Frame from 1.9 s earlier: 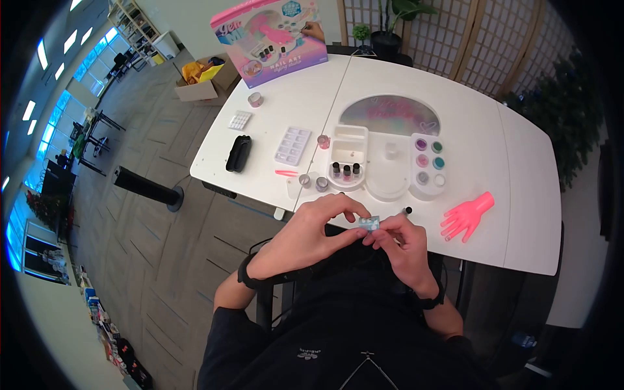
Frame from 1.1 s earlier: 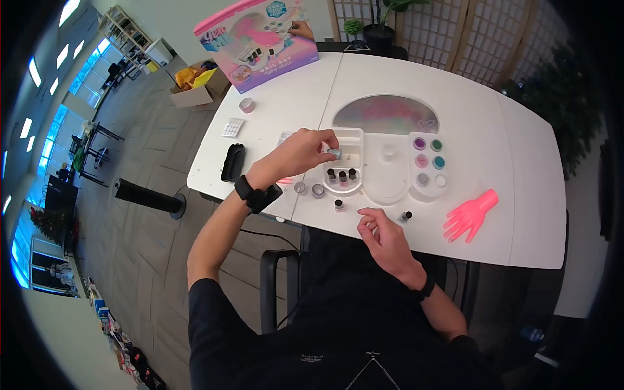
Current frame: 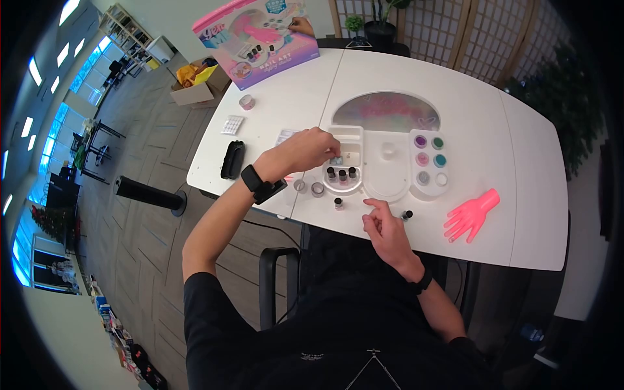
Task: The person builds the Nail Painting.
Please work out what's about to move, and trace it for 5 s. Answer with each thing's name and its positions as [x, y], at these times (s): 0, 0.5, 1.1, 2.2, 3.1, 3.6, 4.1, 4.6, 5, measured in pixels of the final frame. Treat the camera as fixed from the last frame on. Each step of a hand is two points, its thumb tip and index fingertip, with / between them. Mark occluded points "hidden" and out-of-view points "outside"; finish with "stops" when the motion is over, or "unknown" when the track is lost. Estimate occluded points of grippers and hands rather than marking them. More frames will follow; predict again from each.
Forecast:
pink nail sticker roll: [316, 144] [316, 144] [316, 144] [345, 211] [366, 224] [362, 221] [352, 217] [363, 222] [358, 228]
left hand: [331, 154]/[334, 155] [310, 184]/[314, 179] [305, 161]/[307, 151] [336, 222]/[330, 217] [343, 239]/[361, 222] [349, 233]/[359, 217] [348, 213]/[344, 217] [354, 231]/[358, 227] [357, 233]/[350, 231]
right hand: [364, 218]/[365, 203] [364, 218]/[366, 202] [363, 219]/[365, 204] [344, 233]/[351, 213] [367, 224]/[354, 212] [368, 219]/[349, 211] [363, 241]/[368, 224] [364, 230]/[368, 211] [362, 233]/[363, 217]

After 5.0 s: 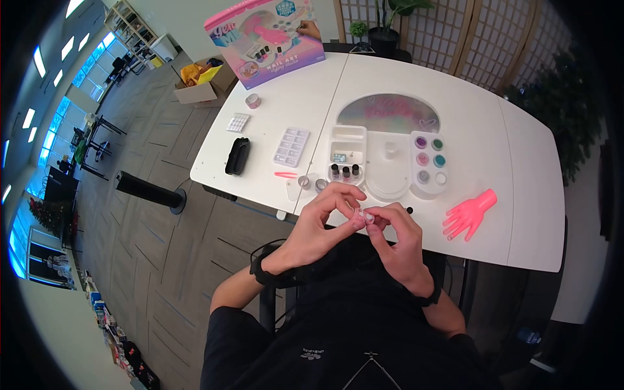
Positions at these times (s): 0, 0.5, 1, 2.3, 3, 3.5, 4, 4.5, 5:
pink nail sticker roll: [364, 217] [372, 218] [371, 222] [367, 216] [360, 212] [361, 204] [341, 144] [343, 148] [344, 151]
left hand: [361, 224]/[355, 222] [358, 238]/[361, 224] [357, 237]/[365, 224] [357, 224]/[360, 220] [350, 223]/[355, 208] [349, 211]/[356, 199] [340, 148]/[337, 143] stops
right hand: [366, 225]/[368, 209] [376, 221]/[365, 220] [383, 214]/[366, 232] [370, 224]/[373, 221] [360, 217]/[363, 215] [358, 210]/[362, 205] [368, 209]/[370, 192] stops

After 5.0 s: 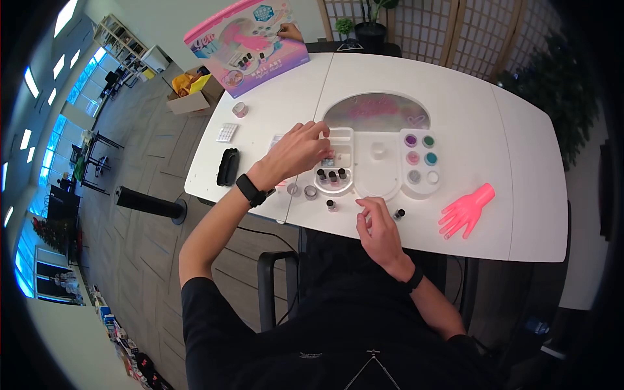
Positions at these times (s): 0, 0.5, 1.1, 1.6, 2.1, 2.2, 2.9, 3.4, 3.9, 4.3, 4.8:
white nail sticker roll: [293, 189] [293, 189] [293, 190] [296, 189] [339, 232] [341, 234] [344, 236] [343, 235] [347, 238] stops
left hand: [329, 156]/[325, 152] [328, 158]/[326, 154] [287, 202]/[289, 193] [285, 206]/[291, 199] [325, 246]/[329, 238] [329, 248]/[332, 238] [333, 251]/[330, 243] [340, 243]/[332, 241] [343, 258]/[334, 250] [339, 261]/[333, 250] [340, 254]/[332, 251]
right hand: [359, 216]/[359, 201] [359, 217]/[358, 203] [361, 216]/[357, 204] [358, 218]/[356, 207] [337, 245]/[340, 221] [339, 243]/[339, 220] [352, 224]/[333, 241] [342, 250]/[344, 235] [346, 247]/[344, 229] [356, 234]/[337, 251] [358, 232]/[343, 236]

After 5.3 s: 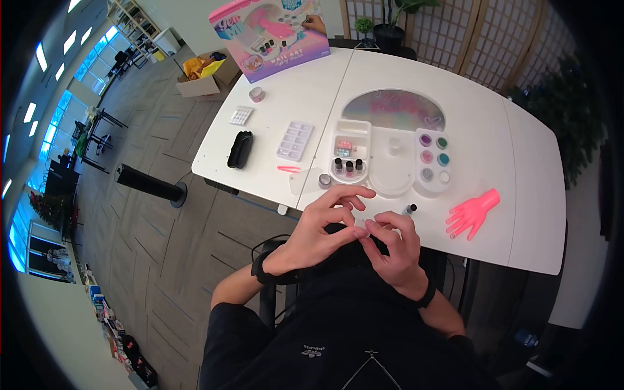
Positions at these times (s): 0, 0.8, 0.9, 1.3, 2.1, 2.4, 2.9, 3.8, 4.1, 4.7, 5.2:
white nail sticker roll: [362, 226] [365, 230] [367, 229] [366, 229] [364, 220] [361, 221] [356, 218] hidden hidden hidden [360, 150]
left hand: [363, 237]/[350, 236] [356, 246]/[350, 237] [355, 247]/[352, 236] [356, 241]/[348, 236] [360, 229]/[367, 224] [349, 227]/[350, 213] [343, 226]/[350, 211] [358, 154]/[353, 149] [357, 153]/[355, 149] [347, 145]/[358, 148] [347, 142]/[350, 139]
right hand: [359, 235]/[367, 223] [372, 229]/[357, 227] [374, 226]/[359, 228] [376, 220]/[361, 242] [366, 229]/[373, 225] [366, 231]/[373, 228] [358, 226]/[364, 220] [370, 203]/[373, 193] stops

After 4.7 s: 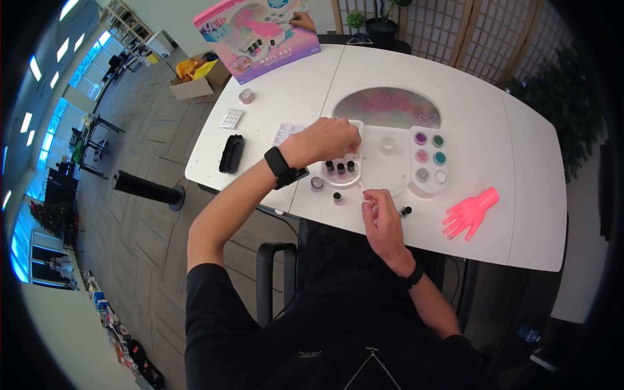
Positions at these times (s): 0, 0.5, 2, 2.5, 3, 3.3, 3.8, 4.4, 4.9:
purple nail sticker roll: [317, 183] [317, 183] [347, 222] [349, 224] [353, 230] [349, 236] [352, 235] [357, 234] [355, 227]
left hand: [339, 147]/[350, 149] [337, 144]/[341, 141] [338, 239]/[338, 231] [340, 239]/[335, 233] [349, 248]/[340, 241] [342, 258]/[338, 244] [345, 249]/[342, 242] [351, 239]/[349, 241] [349, 230]/[341, 230]
right hand: [363, 205]/[366, 194] [366, 204]/[368, 192] [349, 227]/[338, 217] [367, 220]/[349, 213] [348, 238]/[352, 220] [354, 235]/[344, 231] [361, 228]/[341, 234] [352, 237]/[361, 226] [355, 233]/[359, 218]

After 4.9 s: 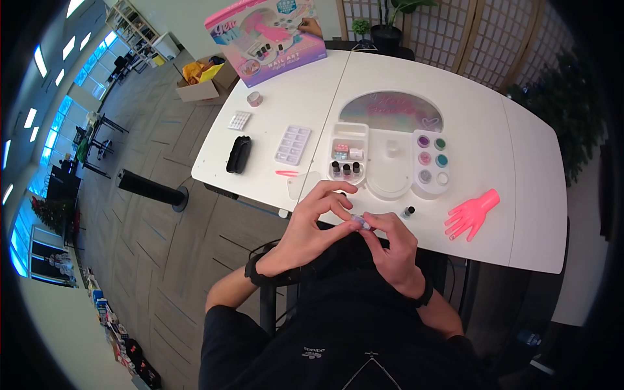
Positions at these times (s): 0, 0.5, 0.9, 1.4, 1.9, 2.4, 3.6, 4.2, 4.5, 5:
purple nail sticker roll: [361, 223] [360, 216] [357, 212] [355, 146] stops
left hand: [355, 226]/[347, 226] [349, 226]/[349, 217] [349, 219]/[350, 205] [352, 150]/[348, 141] [355, 149]/[353, 141] [351, 148]/[349, 145] [353, 149]/[347, 147] [350, 151]/[347, 147] [351, 153]/[352, 147] [297, 131]/[300, 127]
right hand: [361, 230]/[365, 215] [361, 224]/[366, 208] [359, 220]/[363, 204] [361, 212]/[373, 185] [366, 211]/[373, 190] [365, 210]/[370, 189] [364, 211]/[368, 194] stops

